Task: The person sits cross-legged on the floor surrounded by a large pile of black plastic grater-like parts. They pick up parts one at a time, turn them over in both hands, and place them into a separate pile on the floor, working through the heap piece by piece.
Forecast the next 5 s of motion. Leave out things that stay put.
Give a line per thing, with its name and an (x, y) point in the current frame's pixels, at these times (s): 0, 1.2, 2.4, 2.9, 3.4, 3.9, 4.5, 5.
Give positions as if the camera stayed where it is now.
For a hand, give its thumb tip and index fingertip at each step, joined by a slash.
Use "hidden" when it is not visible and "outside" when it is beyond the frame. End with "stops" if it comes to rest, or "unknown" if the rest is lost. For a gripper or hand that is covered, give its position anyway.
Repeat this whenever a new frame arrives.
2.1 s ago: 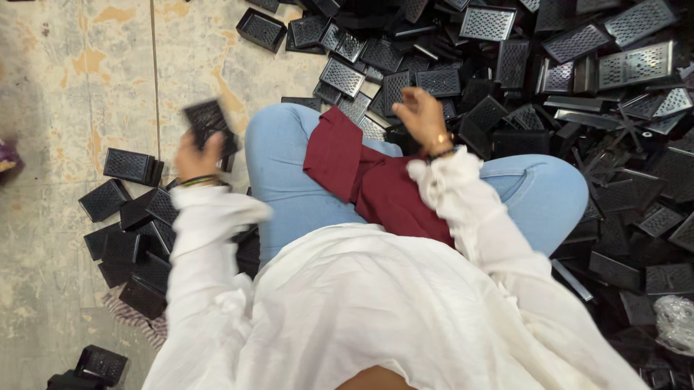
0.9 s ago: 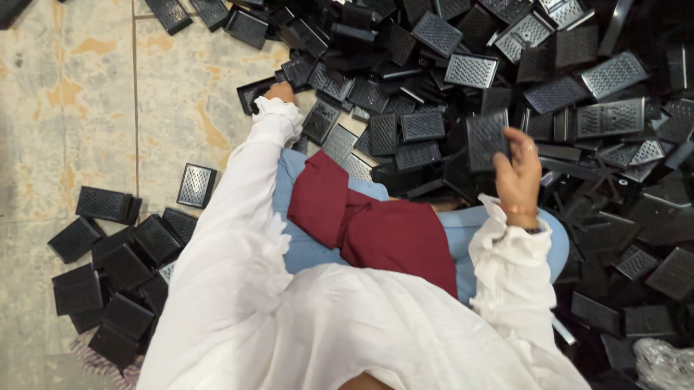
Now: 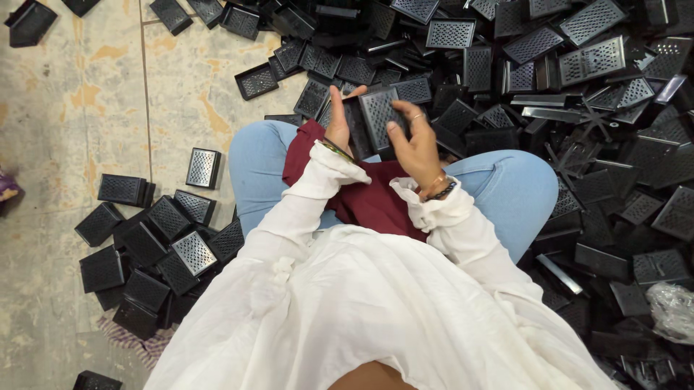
black perforated grater lid: (382, 117) (367, 117) (151, 252) (151, 255) stops
black plastic grater tray: (257, 80) (257, 80) (257, 80) (257, 80) (273, 66) (247, 76) (282, 113) (344, 110)
black perforated grater lid: hidden hidden hidden hidden (361, 120) (355, 126) (342, 119) (376, 113)
left hand: (329, 91)/(365, 88) (346, 89)/(368, 82) (156, 274)/(139, 279) (266, 88)/(250, 75) (285, 77)/(270, 72) (242, 106)/(276, 86) (254, 94)/(291, 85) (352, 95)/(355, 81)
right hand: (388, 125)/(392, 102) (387, 133)/(378, 124) (296, 131)/(271, 118) (322, 130)/(307, 103) (394, 124)/(409, 107) (365, 111)/(362, 96) (350, 119)/(349, 116) (381, 123)/(392, 100)

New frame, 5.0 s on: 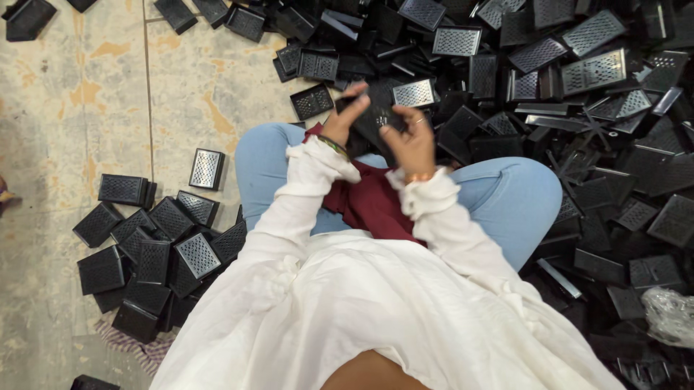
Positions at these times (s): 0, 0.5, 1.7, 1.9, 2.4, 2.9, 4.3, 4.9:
black plastic grater tray: (356, 115) (351, 127) (316, 105) (168, 154) (164, 181) (156, 243) stops
black plastic grater tray: hidden hidden hidden (377, 97) (355, 98) (279, 119) (373, 127) (374, 125)
black perforated grater lid: hidden hidden hidden (339, 122) (339, 122) (340, 121) (377, 134) hidden
left hand: (357, 99)/(360, 85) (322, 94)/(352, 85) (321, 119)/(307, 115) (179, 149)/(152, 142) (210, 150)/(177, 134) (279, 110)/(264, 89) (332, 98)/(367, 88) (334, 101)/(367, 91)
right hand: (387, 127)/(398, 105) (362, 145)/(376, 113) (382, 122)/(382, 114) (381, 113)/(384, 97) (363, 100)/(356, 93) (334, 115)/(342, 101) (363, 149)/(375, 123) (362, 150)/(377, 124)

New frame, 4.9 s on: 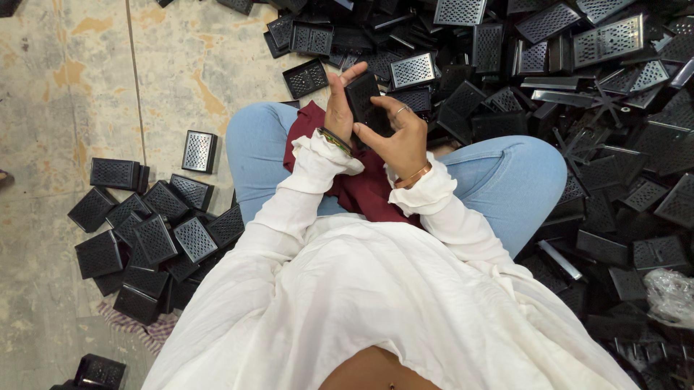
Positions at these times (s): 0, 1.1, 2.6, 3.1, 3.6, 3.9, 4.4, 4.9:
black plastic grater tray: (365, 103) (364, 88) (144, 269) (144, 269) (144, 269) (144, 269) (144, 269) hidden
black plastic grater tray: (305, 78) (305, 78) (317, 58) (349, 102) (363, 106) (358, 105) (341, 107) (136, 197)
black perforated grater lid: hidden hidden (421, 97) (370, 109) (373, 112) hidden hidden hidden
left hand: (328, 78)/(364, 66) (357, 90)/(364, 82) (327, 65)/(315, 53) (327, 79)/(345, 64) (340, 92)/(359, 74) (359, 93)/(357, 72) (340, 109)/(329, 97) (144, 184)/(120, 186)
right hand: (359, 129)/(374, 101) (384, 110)/(378, 100) (404, 112)/(427, 90) (364, 131)/(378, 99) (364, 132)/(375, 100) (361, 128)/(369, 99) (368, 133)/(366, 118) (399, 102)/(400, 86)

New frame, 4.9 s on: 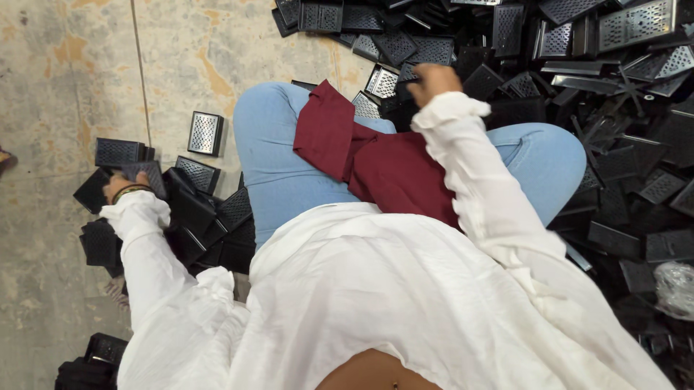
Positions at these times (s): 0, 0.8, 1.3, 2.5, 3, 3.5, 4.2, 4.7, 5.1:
black plastic grater tray: (141, 179) (161, 169) stops
black perforated grater lid: hidden (431, 80) (461, 65) (387, 87) (375, 81) (377, 73) (152, 240) hidden hidden
black plastic grater tray: hidden hidden (364, 22) (375, 84) hidden hidden hidden hidden hidden
black perforated grater lid: hidden hidden hidden hidden hidden hidden hidden (512, 40) (586, 46)
left hand: (148, 166)/(125, 167) (360, 86)/(352, 76) (368, 27)/(357, 28) (352, 53)/(387, 46) (349, 42)/(374, 39) (374, 109)/(372, 96) (157, 263)/(147, 264) (388, 63)/(383, 41) (485, 79)/(472, 65)
right hand: (410, 86)/(412, 69) (456, 86)/(452, 74) (475, 82)/(481, 74) (376, 108)/(392, 75) (398, 91)/(395, 75) (396, 94)/(393, 83) (394, 87)/(389, 71) (517, 44)/(524, 9) (596, 41)/(614, 21)

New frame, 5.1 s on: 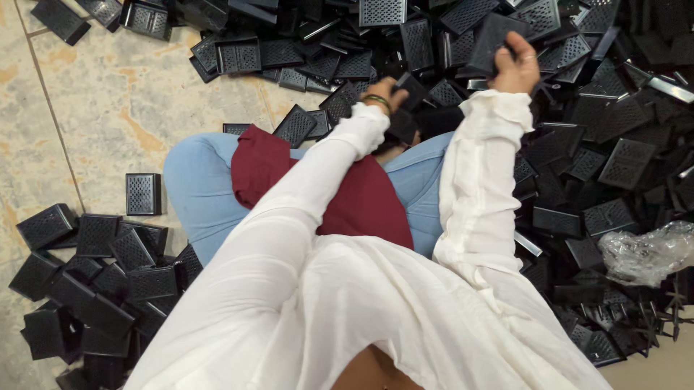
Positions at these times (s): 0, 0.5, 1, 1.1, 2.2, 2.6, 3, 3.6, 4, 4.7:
black perforated grater lid: (494, 46) (445, 65) (465, 62) (470, 62) (422, 55) (465, 72) hidden hidden hidden hidden
black branched plastic sprue: (534, 89) (534, 89) (534, 89) (534, 89) (534, 89) (534, 89) (586, 127) (667, 188) (519, 117) (401, 27)
left hand: (413, 88)/(400, 76) (350, 76)/(316, 37) (368, 119)/(360, 83) (368, 101)/(350, 70) (346, 95)/(319, 74) (336, 126)/(319, 83) (359, 133)/(366, 84) (398, 109)/(396, 73) (457, 164)/(456, 158) (390, 80)/(395, 84)
right hand: (502, 41)/(513, 21) (454, 63)/(454, 41) (473, 60)/(476, 41) (479, 59)/(484, 40) (443, 78)/(425, 53) (482, 79)/(475, 42) (517, 79)/(523, 79) (686, 148)/outside (481, 99)/(550, 54) (400, 93)/(414, 50)

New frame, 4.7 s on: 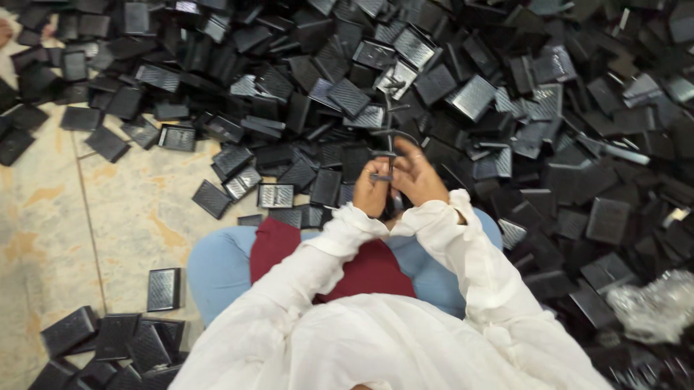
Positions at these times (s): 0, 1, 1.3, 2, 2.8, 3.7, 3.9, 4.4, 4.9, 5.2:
left hand: (384, 167)/(388, 169) (252, 148)/(239, 144) (259, 159)/(253, 155) (274, 158)/(269, 155) (268, 165)/(262, 163) (263, 10)/(246, 13) (299, 11)/(291, 31) (380, 97)/(384, 117) (310, 32)/(286, 12) (358, 47)/(338, 28)
right hand: (394, 177)/(401, 142) outside outside (461, 2)/outside (410, 1)/outside (370, 17)/outside (364, 32)/(348, 14) (437, 105)/(421, 95) (377, 27)/(359, 19) (422, 46)/(411, 34)

